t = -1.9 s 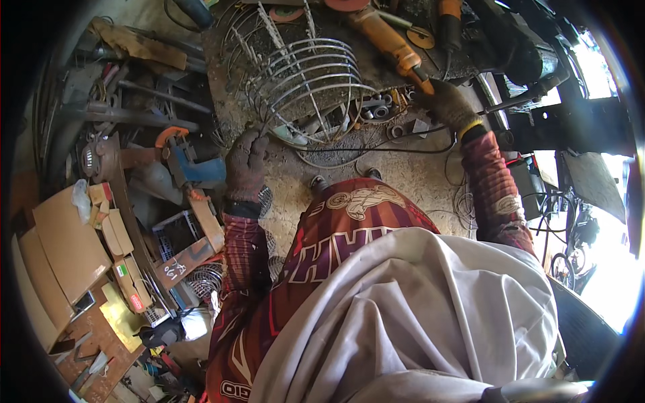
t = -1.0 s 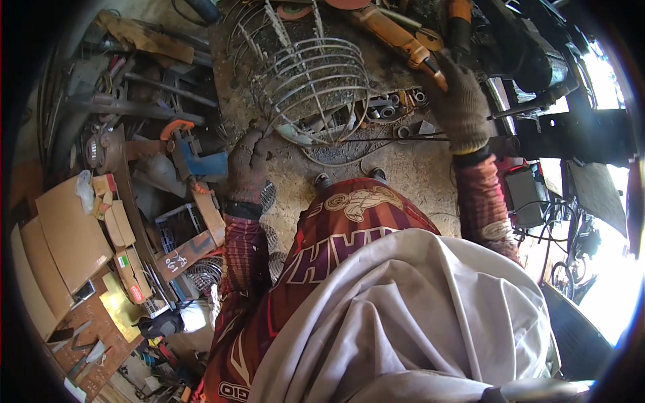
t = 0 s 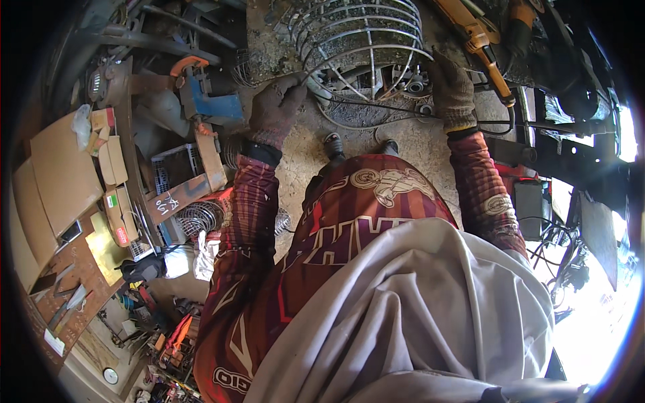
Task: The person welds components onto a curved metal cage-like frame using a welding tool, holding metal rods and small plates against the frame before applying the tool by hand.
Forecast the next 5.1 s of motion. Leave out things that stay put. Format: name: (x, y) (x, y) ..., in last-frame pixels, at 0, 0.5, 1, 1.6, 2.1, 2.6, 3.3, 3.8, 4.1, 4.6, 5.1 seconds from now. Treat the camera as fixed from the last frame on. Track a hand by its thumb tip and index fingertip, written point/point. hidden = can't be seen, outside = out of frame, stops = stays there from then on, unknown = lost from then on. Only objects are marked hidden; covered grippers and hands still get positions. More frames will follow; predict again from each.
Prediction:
curved metal rod: (365, 46) (361, 38) (364, 51) (510, 38) (514, 91) (509, 48) (467, 32) (468, 22) outside (330, 35) (344, 57)
curved metal rod: hidden hidden hidden hidden outside outside (415, 22) (416, 20) (369, 31) (324, 37) (340, 61)
left hand: (301, 88)/(299, 80) (289, 78)/(287, 73) (295, 74)/(294, 69) outside outside outside (428, 66)/(424, 64) (430, 89)/(440, 81) outside/(410, 8) outside outside
right hand: (425, 64)/(429, 51) (430, 82)/(429, 67) (430, 87)/(426, 80) (483, 120)/(483, 108) (466, 172)/(471, 160) (454, 126)/(453, 107) (449, 87)/(423, 80) (437, 97)/(419, 77) (378, 135)/(385, 97) (427, 123)/(399, 89) (422, 104)/(396, 88)

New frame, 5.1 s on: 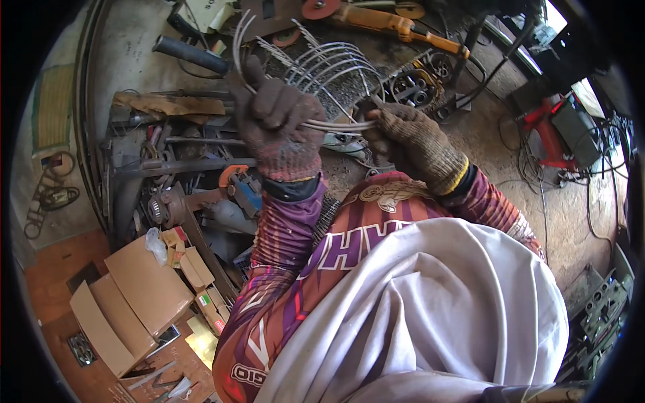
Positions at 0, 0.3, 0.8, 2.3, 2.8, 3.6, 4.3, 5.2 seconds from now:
curved metal rod: (302, 121) (297, 117) (296, 112) (334, 71) (355, 84) (309, 112) (318, 122) (328, 117)
curved metal rod: (301, 125) (294, 120) (294, 116) (329, 72) (351, 86) (307, 114) (316, 123) (326, 118)
left hand: (228, 84)/(254, 50) (236, 85)/(261, 44) (239, 76)/(259, 52) (318, 74)/(336, 42) (320, 27)/(348, 15) (228, 64)/(256, 27) (248, 65)/(258, 65) (248, 59)/(266, 45)
right hand: (382, 113)/(364, 114) (388, 112)/(377, 110) (403, 104)/(390, 92) (408, 99)/(396, 96) (403, 105)/(390, 98) (435, 106)/(430, 97) (413, 127)/(405, 94) (415, 132)/(411, 109)

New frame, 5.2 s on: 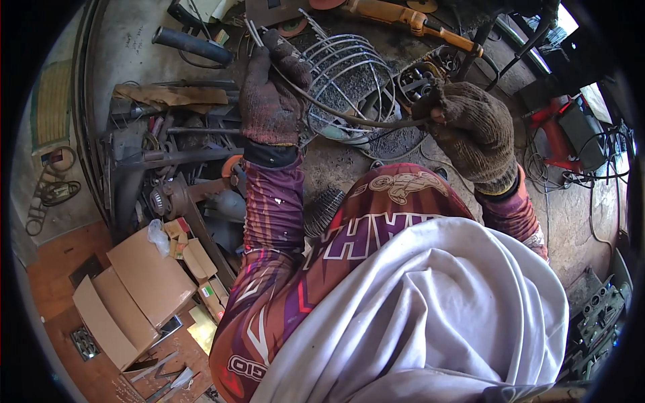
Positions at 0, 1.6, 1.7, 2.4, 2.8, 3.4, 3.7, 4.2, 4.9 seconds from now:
curved metal rod: (338, 114) (361, 126) (362, 129) (358, 151) (368, 100) (373, 88) (400, 98) (388, 113) (309, 123)
curved metal rod: (336, 115) (359, 127) (359, 130) (356, 153) (365, 105) (370, 92) (397, 102) (384, 118) (307, 127)
left hand: (252, 51)/(272, 36) (264, 47)/(293, 34) (263, 47)/(292, 31) (261, 53)/(292, 24) (262, 47)/(282, 24) (269, 53)/(289, 35) (318, 65)/(349, 53) (291, 65)/(309, 52) (227, 98)/(232, 87)
right hand: (428, 134)/(426, 110) (500, 107)/(481, 88) (502, 113)/(483, 95) (498, 163)/(490, 145) (494, 88)/(480, 82) (459, 91)/(450, 83) (450, 95)/(440, 92) (464, 100)/(448, 99) (400, 106)/(393, 91)

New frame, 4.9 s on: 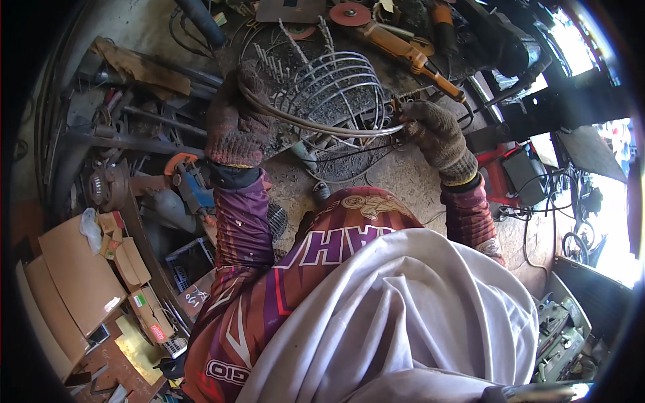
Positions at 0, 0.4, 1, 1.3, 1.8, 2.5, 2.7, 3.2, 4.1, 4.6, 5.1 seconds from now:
curved metal rod: (315, 125) (319, 42) outside outside hidden hidden hidden hidden hidden hidden hidden
curved metal rod: (312, 129) (299, 117) (198, 164) (219, 181) (280, 160) (346, 97) (346, 101) (337, 96) (337, 97) stops
left hand: (228, 76)/(241, 65) (223, 76)/(229, 76) (164, 127)/(169, 116) (171, 141)/(178, 133) (182, 132)/(190, 108) (289, 148)/(294, 141) (304, 153)/(301, 145) (294, 144)/(287, 137) (298, 153)/(292, 139) stops
right hand: (407, 130)/(402, 116) (406, 77)/(390, 70) (458, 3)/(454, 2) outside (399, 115)/(390, 73) (402, 114)/(392, 118) (397, 110)/(391, 110) (391, 105)/(387, 95) stops

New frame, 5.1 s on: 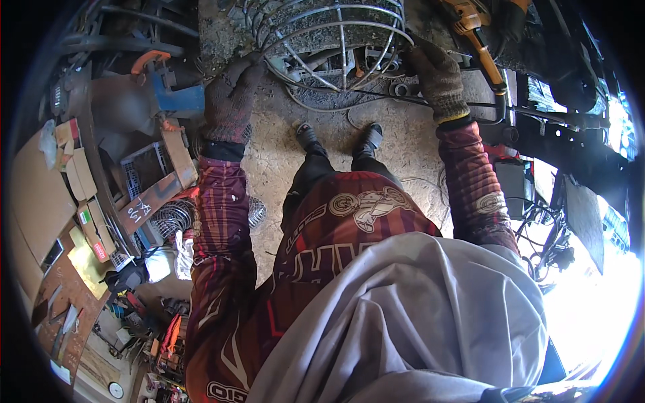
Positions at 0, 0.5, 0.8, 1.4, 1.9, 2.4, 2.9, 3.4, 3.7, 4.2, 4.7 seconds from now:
curved metal rod: (337, 23) (344, 21) (330, 20) (333, 21) (335, 22) (336, 30) (337, 38) (338, 40) (336, 39) stops
right hand: (411, 49)/(407, 40) (415, 50)/(410, 40) (436, 51)/(425, 45) (405, 58)/(403, 42) (408, 58)/(407, 39) (411, 54)/(407, 41) (411, 53)/(407, 43) (414, 54)/(408, 44) (412, 53)/(406, 42) stops

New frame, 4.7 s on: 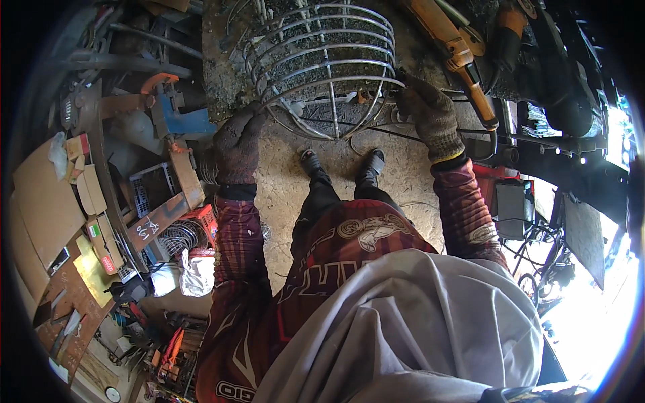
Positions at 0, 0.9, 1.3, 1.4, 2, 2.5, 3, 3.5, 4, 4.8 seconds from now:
curved metal rod: (332, 80) (337, 74) (329, 72) (338, 68) (334, 66) (333, 66) (331, 72) (335, 70) stops
welding torch with cable: (579, 145) (579, 145) (579, 145) (579, 145) (579, 145) (576, 150) (612, 228) (512, 368) (446, 211) (432, 155)
right hand: (404, 92)/(400, 81) (548, 163)/(542, 155) (554, 156)/(550, 154) (546, 144)/(552, 148) (538, 145)/(551, 140) (548, 141)/(557, 142) (573, 185)/(580, 168) (512, 165)/(511, 124) (479, 152)/(475, 115) (461, 147)/(463, 110)

